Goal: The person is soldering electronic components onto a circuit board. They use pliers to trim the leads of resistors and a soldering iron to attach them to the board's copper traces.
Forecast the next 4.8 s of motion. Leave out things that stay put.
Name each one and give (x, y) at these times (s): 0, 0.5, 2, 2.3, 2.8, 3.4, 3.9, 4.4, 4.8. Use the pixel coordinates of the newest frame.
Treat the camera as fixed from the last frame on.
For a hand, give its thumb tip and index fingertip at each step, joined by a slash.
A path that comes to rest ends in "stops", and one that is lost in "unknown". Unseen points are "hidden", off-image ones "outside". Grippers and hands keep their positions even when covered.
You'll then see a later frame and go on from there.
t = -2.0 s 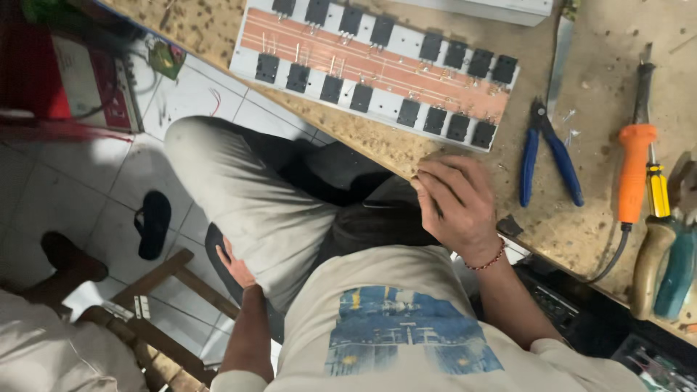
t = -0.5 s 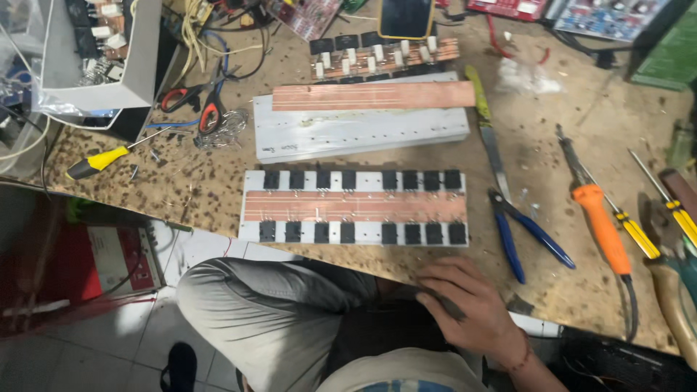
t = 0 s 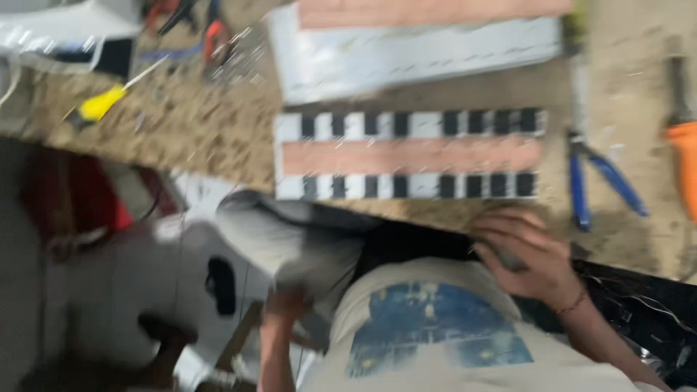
copper circuit board on aluminium plate with black transistors: (409, 155) (409, 155) (462, 164) (467, 166) (451, 164) (464, 158) (470, 155) (469, 149) (466, 164)
left hand: (310, 300)/(302, 299) (238, 213)/(227, 186) (328, 226)/(309, 180) (334, 231)/(325, 183) (338, 224)/(325, 177) (339, 220)/(323, 175) (346, 220)/(325, 176) (355, 227)/(326, 175) (351, 229)/(327, 177)
right hand: (475, 244)/(476, 239) (532, 212)/(540, 198) (549, 210)/(560, 170) (562, 186)/(573, 150) (578, 177)/(596, 143) (582, 177)/(597, 139) (585, 170)/(606, 129) (581, 170)/(605, 131) (581, 185)/(601, 145)

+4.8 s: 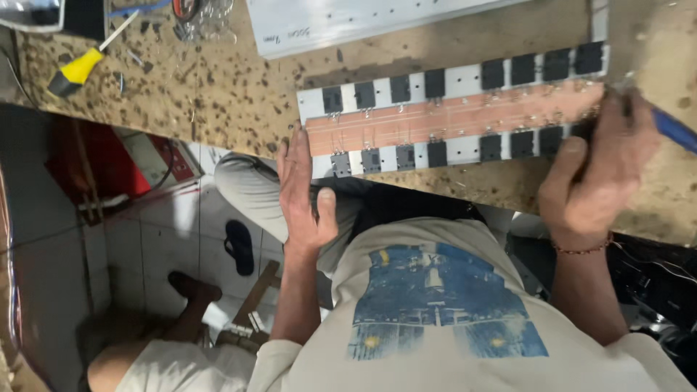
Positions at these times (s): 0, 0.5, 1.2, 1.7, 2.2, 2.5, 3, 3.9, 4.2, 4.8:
left hand: (329, 190)/(307, 136) (327, 184)/(307, 134) (327, 183)/(307, 133) (319, 183)/(302, 132) (319, 183)/(303, 132) (318, 183)/(300, 134) (344, 173)/(308, 147) (339, 170)/(319, 160) (340, 172)/(318, 160) (350, 179)/(292, 159)
right hand: (582, 139)/(611, 91) (585, 128)/(617, 80) (513, 177)/(517, 137) (396, 193)/(414, 144) (425, 190)/(436, 178) (394, 170)/(408, 161) (349, 178)/(378, 163) (352, 167)/(379, 170) (355, 167)/(378, 168) (423, 170)/(438, 158)

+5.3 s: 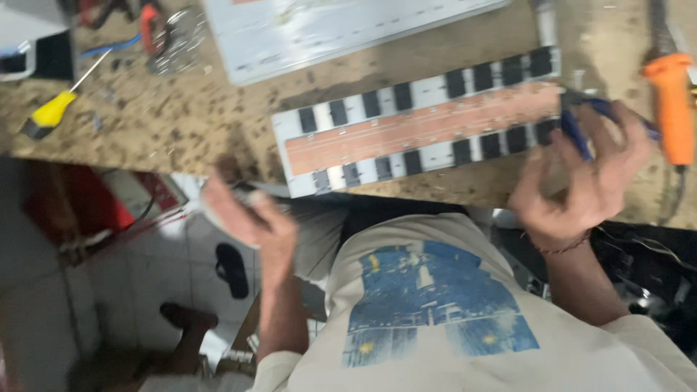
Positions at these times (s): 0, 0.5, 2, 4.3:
left hand: (258, 192)/(219, 172) (225, 204)/(184, 208) (245, 189)/(223, 184) (251, 184)/(222, 178)
right hand: (542, 147)/(547, 140) (577, 134)/(568, 126) (591, 143)/(581, 127) (519, 354)/(522, 328)

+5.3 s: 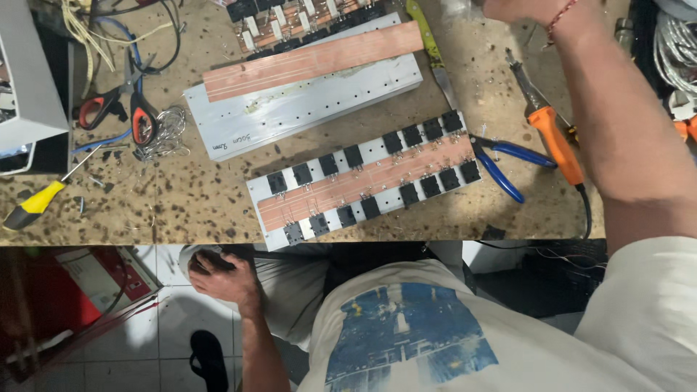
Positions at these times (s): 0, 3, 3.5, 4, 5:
left hand: (224, 257)/(199, 256) (226, 254)/(200, 252) (225, 253)/(200, 253) (212, 277)/(192, 273) (366, 256)/(364, 244)

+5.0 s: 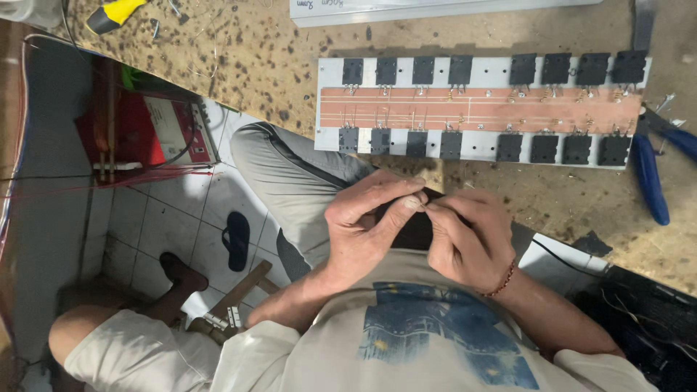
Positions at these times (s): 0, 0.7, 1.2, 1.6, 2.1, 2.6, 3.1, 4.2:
blue-handled cutting pliers: (658, 147) (658, 147) (658, 147) (658, 147) (627, 173) (598, 199) (481, 144) (476, 142)
small resistor with wire leads: (425, 204) (427, 213) (461, 221) (417, 222) hidden hidden hidden hidden
left hand: (418, 197)/(422, 182) (427, 202)/(445, 195) (458, 224)/(465, 228) (412, 216)/(415, 228) (332, 184)/(336, 170) (402, 183)/(401, 194) (394, 177)/(395, 184) (397, 170)/(400, 180)
right hand: (433, 196)/(427, 206) (447, 194)/(436, 187) (483, 219)/(479, 221) (634, 199)/(626, 176) unknown

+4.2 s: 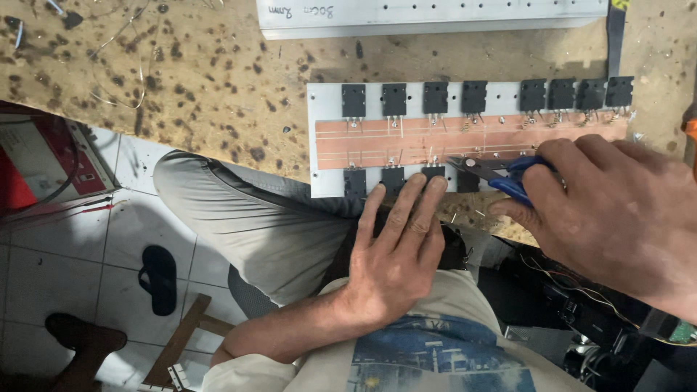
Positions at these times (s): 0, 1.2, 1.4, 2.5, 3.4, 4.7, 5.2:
blue-handled cutting pliers: (506, 174) (493, 172) (488, 170) (489, 169) (488, 168) (512, 249) (511, 207)
left hand: (437, 218)/(437, 226) (445, 222)/(441, 223) (446, 220)/(442, 224) (446, 220)/(443, 223) (447, 224)/(443, 224) (444, 223)/(442, 231) (443, 232)/(446, 236)
right hand: (498, 206)/(557, 190) (490, 197)/(539, 178) (491, 198)/(536, 170) (495, 193)/(542, 170) (491, 196)/(540, 171) (552, 265)/(552, 253) (521, 247)/(548, 200)

